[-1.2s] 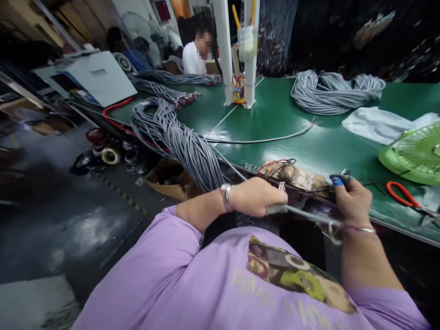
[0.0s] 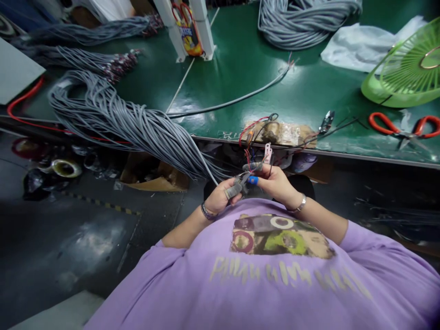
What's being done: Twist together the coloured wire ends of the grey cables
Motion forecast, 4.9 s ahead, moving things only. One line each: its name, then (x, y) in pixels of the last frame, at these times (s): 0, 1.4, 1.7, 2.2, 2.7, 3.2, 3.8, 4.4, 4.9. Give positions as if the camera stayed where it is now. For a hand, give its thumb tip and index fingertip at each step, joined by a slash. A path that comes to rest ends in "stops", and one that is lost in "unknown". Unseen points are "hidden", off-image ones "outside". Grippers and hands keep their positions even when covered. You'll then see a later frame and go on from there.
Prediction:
grey cable with coloured wire ends: (212, 176) (195, 177) (202, 176) (208, 181) (206, 181) (210, 180) (212, 173) (211, 174) (215, 182)
left hand: (241, 184)/(242, 191) (255, 181)/(254, 180) (260, 179)/(255, 178) (253, 172)/(247, 175) (257, 182)/(252, 180) (251, 171)/(249, 171) (238, 177)/(239, 178) (215, 170)/(219, 182) (235, 194)/(239, 195)
right hand: (248, 180)/(244, 170) (263, 172)/(264, 174) (263, 174)/(266, 179) (273, 175)/(271, 174) (259, 174)/(261, 182) (257, 188)/(257, 191) (264, 180)/(259, 168) (290, 175)/(286, 177) (256, 189)/(246, 189)

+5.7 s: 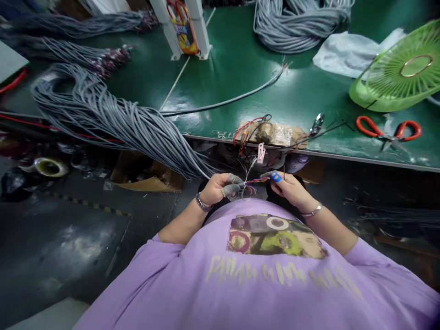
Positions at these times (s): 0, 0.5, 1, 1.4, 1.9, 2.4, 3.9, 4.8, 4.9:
grey cable with coloured wire ends: (206, 178) (210, 173) (215, 173) (215, 175) (209, 178) (214, 175) (204, 182) stops
left hand: (242, 187)/(242, 187) (253, 167)/(250, 167) (259, 170)/(254, 170) (254, 177)/(252, 178) (245, 188)/(246, 186) (255, 171)/(253, 169) (245, 190)/(249, 186) (244, 186)/(243, 183) (245, 186)/(244, 185)
right hand: (271, 174)/(274, 188) (263, 147)/(266, 158) (267, 135)/(258, 151) (274, 141)/(259, 157) (274, 142)/(260, 158) (266, 138)/(261, 157) (261, 190)/(259, 186) (258, 186)/(259, 188) (261, 180)/(260, 185)

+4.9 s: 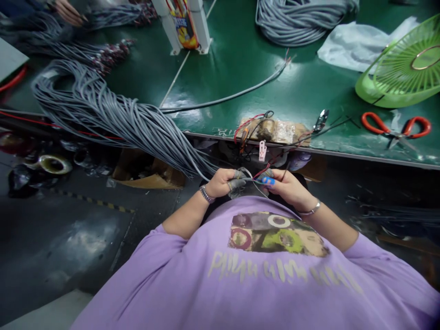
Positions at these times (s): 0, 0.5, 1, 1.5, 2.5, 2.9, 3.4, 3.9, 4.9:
grey cable with coloured wire ends: (203, 178) (204, 173) (211, 170) (211, 163) (211, 164) (210, 173) (211, 166) (213, 163) (207, 178)
left hand: (245, 185)/(244, 184) (240, 183)/(240, 188) (247, 184)/(247, 186) (251, 169)/(251, 171) (254, 172)/(250, 175) (246, 188)/(246, 190) (250, 171)/(249, 171) (254, 166)/(251, 169) (242, 190)/(240, 192)
right hand: (262, 179)/(260, 183) (252, 186)/(248, 171) (267, 167)/(266, 163) (265, 149)/(263, 159) (276, 137)/(262, 155) (274, 143)/(262, 160) (266, 143)/(263, 156) (267, 136)/(261, 153) (274, 145)/(267, 161)

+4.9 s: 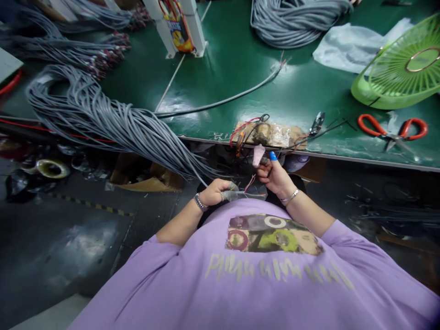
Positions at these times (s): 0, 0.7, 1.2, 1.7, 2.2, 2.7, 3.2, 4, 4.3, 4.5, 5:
grey cable with coloured wire ends: (203, 183) (208, 172) hidden hidden hidden hidden hidden hidden hidden hidden hidden
grey cable with coloured wire ends: (212, 105) (212, 105) (212, 105) (216, 163) (203, 191) (204, 187) (217, 185) (195, 187) (195, 187) (196, 188) (192, 187)
left hand: (238, 196)/(237, 197) (235, 181)/(236, 171) (224, 110)/(220, 100) (261, 198)/(254, 196) (245, 195)/(237, 196) (251, 192)/(244, 192) (252, 179)/(245, 182) (238, 172)/(237, 173) (247, 187)/(249, 183) (247, 189)/(249, 185) (246, 190)/(244, 190)
right hand: (270, 148)/(264, 164) (253, 169)/(258, 173) (253, 173)/(257, 179) unknown

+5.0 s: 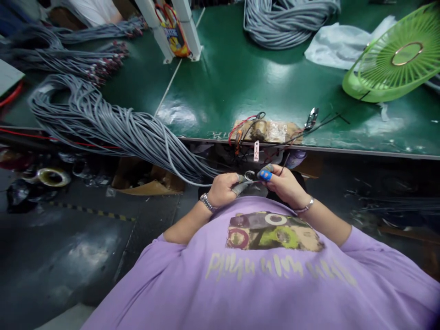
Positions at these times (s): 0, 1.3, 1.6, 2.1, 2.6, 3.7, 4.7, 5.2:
grey cable with coloured wire ends: (194, 183) (200, 180) (200, 177) (205, 178) (205, 178) (204, 177) (208, 178) (202, 182)
left hand: (246, 186)/(244, 187) (242, 181)/(242, 177) (245, 167)/(247, 165) (253, 169)/(252, 170) (255, 170)/(251, 174) (250, 174)/(248, 175) (249, 191)/(249, 191) (241, 186)/(240, 188)
right hand: (260, 176)/(261, 178) (265, 156)/(266, 165) (253, 153)/(256, 160) (260, 136)/(257, 154) (260, 136)/(256, 154) (260, 139)/(254, 155) (267, 141)/(257, 158) (262, 188)/(245, 178)

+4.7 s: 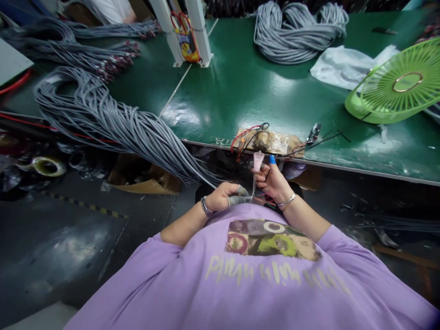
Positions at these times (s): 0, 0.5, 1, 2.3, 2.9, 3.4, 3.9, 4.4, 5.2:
grey cable with coloured wire ends: (208, 183) (201, 187) (195, 186) (206, 177) (206, 180) (204, 181) (204, 177) (206, 177) (193, 186)
left hand: (248, 200)/(248, 199) (241, 195)/(239, 196) (243, 202)/(241, 209) (251, 178)/(246, 181) (245, 194)/(244, 193) (242, 193)/(243, 190) (248, 179)/(245, 179) (248, 180)/(246, 181) (223, 176)/(223, 182)
right hand: (269, 151)/(258, 167) (261, 199)/(244, 187) (250, 199)/(247, 201) (257, 147)/(255, 160) (268, 152)/(260, 166) (264, 147)/(255, 163) (261, 147)/(256, 161) (267, 147)/(257, 164) (275, 168)/(273, 183)

